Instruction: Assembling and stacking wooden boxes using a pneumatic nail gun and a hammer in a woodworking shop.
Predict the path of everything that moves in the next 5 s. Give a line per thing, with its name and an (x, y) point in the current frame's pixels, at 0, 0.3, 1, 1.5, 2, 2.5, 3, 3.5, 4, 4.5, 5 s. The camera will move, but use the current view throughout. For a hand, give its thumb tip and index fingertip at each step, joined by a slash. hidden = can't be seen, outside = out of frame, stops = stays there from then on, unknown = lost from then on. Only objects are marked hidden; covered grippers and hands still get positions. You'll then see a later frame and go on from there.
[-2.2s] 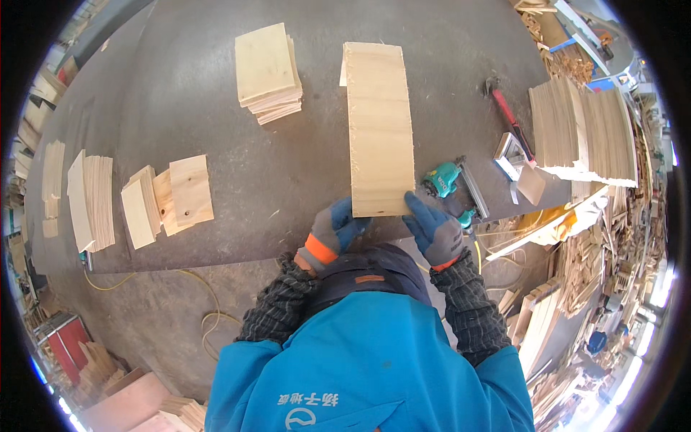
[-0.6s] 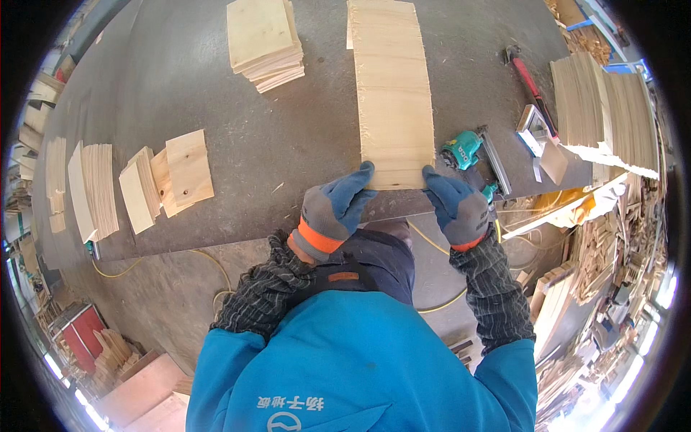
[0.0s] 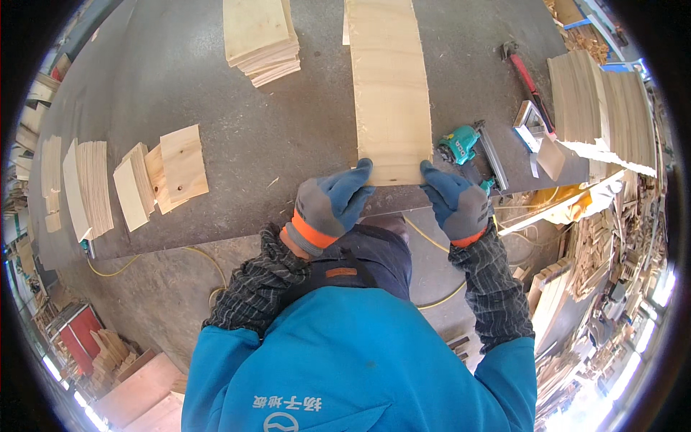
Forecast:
teal pneumatic nail gun: (469, 151) (469, 151) (469, 151) (472, 155) (487, 229) (462, 225) (463, 224) (479, 230) (411, 222) (403, 220) (426, 227)
right hand: (431, 187)/(428, 166) (432, 189)/(427, 168) (471, 166)/(487, 146) (472, 176)/(482, 158) (483, 277)/(476, 235) (462, 268)/(455, 239) (466, 265)/(459, 235) (483, 272)/(475, 236) (420, 266)/(417, 273) (417, 265)/(413, 273) (436, 269)/(429, 235)

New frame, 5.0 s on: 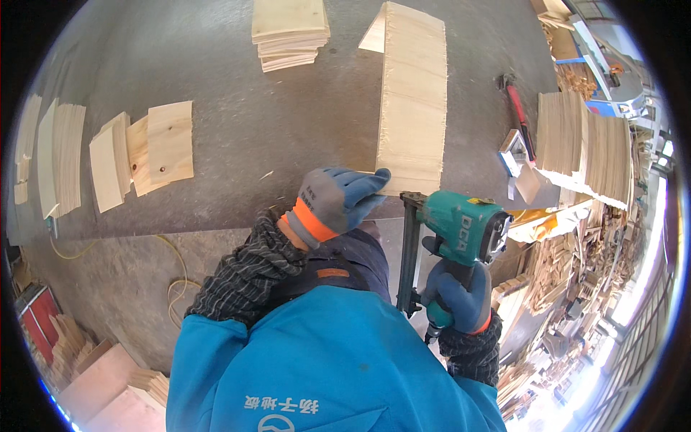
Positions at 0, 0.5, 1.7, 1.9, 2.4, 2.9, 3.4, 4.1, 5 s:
teal pneumatic nail gun: (451, 240) (438, 234) (534, 255) (534, 254) (536, 243) (532, 269) (516, 288) (548, 271) (563, 314)
strip of nails: hidden hidden hidden hidden hidden hidden (503, 146) (550, 196) (569, 291)
left hand: (379, 199)/(386, 178) (379, 199)/(388, 177) (474, 289)/(487, 248) (490, 273)/(505, 237) (504, 257)/(502, 233) (518, 167)/(517, 161) (499, 146)/(501, 139) (548, 199)/(544, 198) (566, 294)/(561, 293)
right hand: (441, 277)/(433, 245) (430, 277)/(419, 250) (537, 274)/(525, 243) (537, 270)/(525, 243) (539, 257)/(531, 234) (537, 277)/(528, 264) (517, 295)/(508, 293) (551, 281)/(541, 264) (556, 333)/(563, 306)

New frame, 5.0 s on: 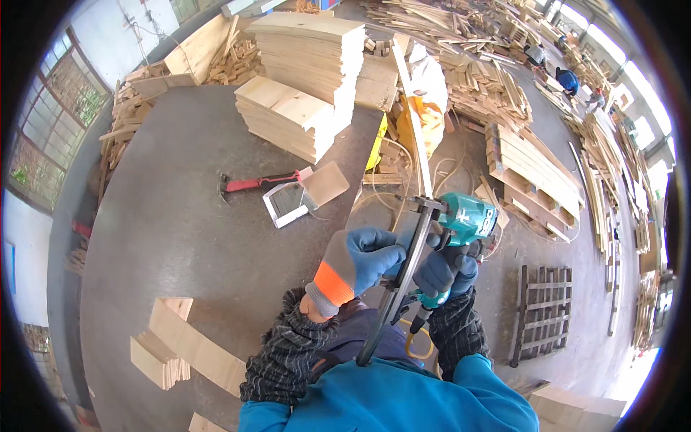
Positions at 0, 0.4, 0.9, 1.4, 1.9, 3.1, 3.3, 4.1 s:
teal pneumatic nail gun: (448, 238) (458, 258) (467, 267) (451, 270) (480, 272) (374, 239) (352, 258) (304, 369)
left hand: (401, 250)/(403, 250) (418, 263)/(415, 262) (438, 253)/(433, 251) (408, 241)/(414, 250) (376, 364)/(361, 318) (265, 409)/(247, 405) (254, 401)/(234, 395) (252, 391)/(239, 386)
right hand: (474, 259)/(435, 238) (476, 286)/(442, 259) (481, 288)/(453, 260) (472, 291)/(443, 263) (490, 277)/(468, 247) (380, 246)/(364, 234) (361, 267)/(351, 267) (321, 398)/(307, 372)

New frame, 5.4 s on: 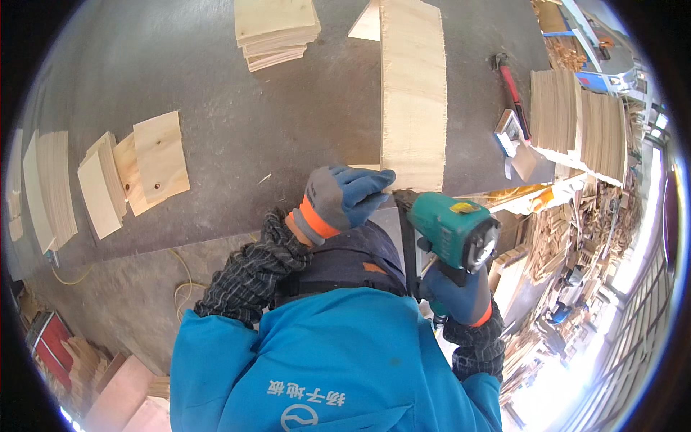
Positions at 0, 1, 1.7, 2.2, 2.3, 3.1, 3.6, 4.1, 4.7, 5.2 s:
U-shaped plywood box frame: (415, 95) (415, 92) (415, 92) (416, 91) (415, 91) (417, 92) (399, 90) (414, 89) (406, 105) (435, 87)
teal pneumatic nail gun: (445, 240) (453, 236) (470, 238) (467, 235) (467, 236) (492, 231) (471, 162) (479, 157) stops
left hand: (384, 196)/(390, 179) (384, 196)/(388, 181) (386, 195)/(389, 180) (386, 196)/(389, 179) (386, 196)/(389, 179) (383, 200)/(383, 177) (392, 143)/(374, 121) (391, 164)/(404, 146) (288, 169)/(278, 159) (363, 191)/(353, 156)
right hand: (435, 275)/(434, 265) (445, 272)/(441, 258) (459, 274)/(456, 248) (457, 269)/(451, 238) (456, 268)/(451, 239) (477, 253)/(476, 245) (468, 181)/(485, 154) (463, 215)/(468, 181) (439, 186)/(440, 177) (464, 171)/(478, 139)

